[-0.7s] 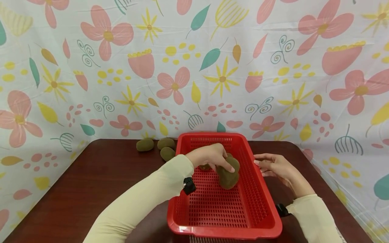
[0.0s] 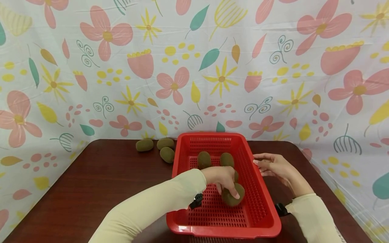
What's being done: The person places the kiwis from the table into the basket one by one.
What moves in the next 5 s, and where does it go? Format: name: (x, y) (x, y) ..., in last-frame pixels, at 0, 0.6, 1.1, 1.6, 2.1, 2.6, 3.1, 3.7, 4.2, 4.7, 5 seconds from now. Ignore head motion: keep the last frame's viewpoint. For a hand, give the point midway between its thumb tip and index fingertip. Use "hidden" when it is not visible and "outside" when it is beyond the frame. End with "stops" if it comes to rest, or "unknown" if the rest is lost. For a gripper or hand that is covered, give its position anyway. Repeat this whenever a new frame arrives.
brown kiwi: (233, 195) (238, 207) stops
left hand: (243, 192) (247, 204) (245, 204) (237, 188) (226, 165) (195, 137) (174, 134) (173, 144) (174, 149) stops

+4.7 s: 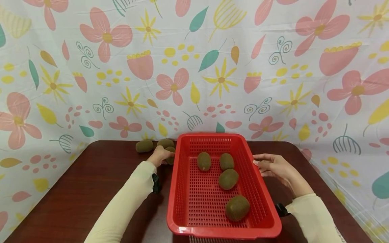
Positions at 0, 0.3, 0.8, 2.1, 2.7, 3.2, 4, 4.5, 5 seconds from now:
brown kiwi: (170, 156) (170, 156) (169, 153) (185, 127) (210, 135) (216, 150) (215, 160) stops
left hand: (176, 152) (175, 151) (173, 146) (193, 125) (216, 133) (224, 147) (225, 158) (221, 156) (221, 159)

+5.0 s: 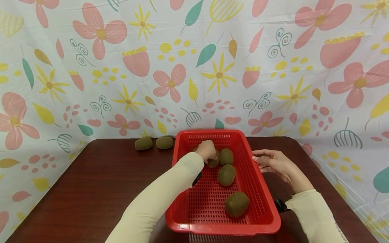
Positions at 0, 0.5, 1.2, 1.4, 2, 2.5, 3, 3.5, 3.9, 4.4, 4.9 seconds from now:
left hand: (220, 156) (219, 150) (200, 131) (188, 128) (150, 130) (149, 136) (150, 138) (150, 142) (149, 143) stops

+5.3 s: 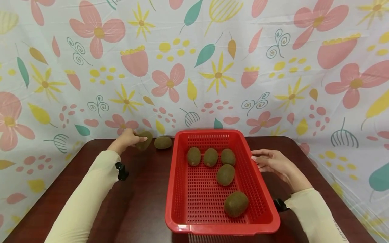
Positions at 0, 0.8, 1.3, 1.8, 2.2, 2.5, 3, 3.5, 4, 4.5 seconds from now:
brown kiwi: (143, 140) (172, 134) (201, 142) (218, 165) (216, 186) (215, 191) (220, 192) stops
left hand: (151, 139) (178, 129) (207, 139) (223, 162) (226, 181) (227, 183) (230, 186) (225, 181) (212, 150) (180, 129)

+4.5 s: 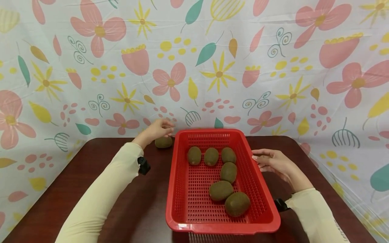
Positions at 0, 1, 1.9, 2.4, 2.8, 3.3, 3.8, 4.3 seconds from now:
brown kiwi: (163, 142) (166, 141) (167, 142) (166, 141) (163, 141) (163, 134) (173, 128) (196, 132)
left hand: (180, 128) (171, 139) (171, 142) (172, 143) (169, 142) (168, 134) (180, 125) (202, 133)

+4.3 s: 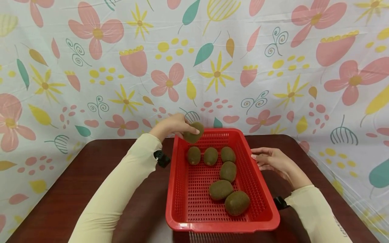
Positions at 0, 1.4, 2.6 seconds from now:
brown kiwi: (193, 132) (208, 171) (208, 177)
left hand: (200, 133) (219, 164) (214, 164)

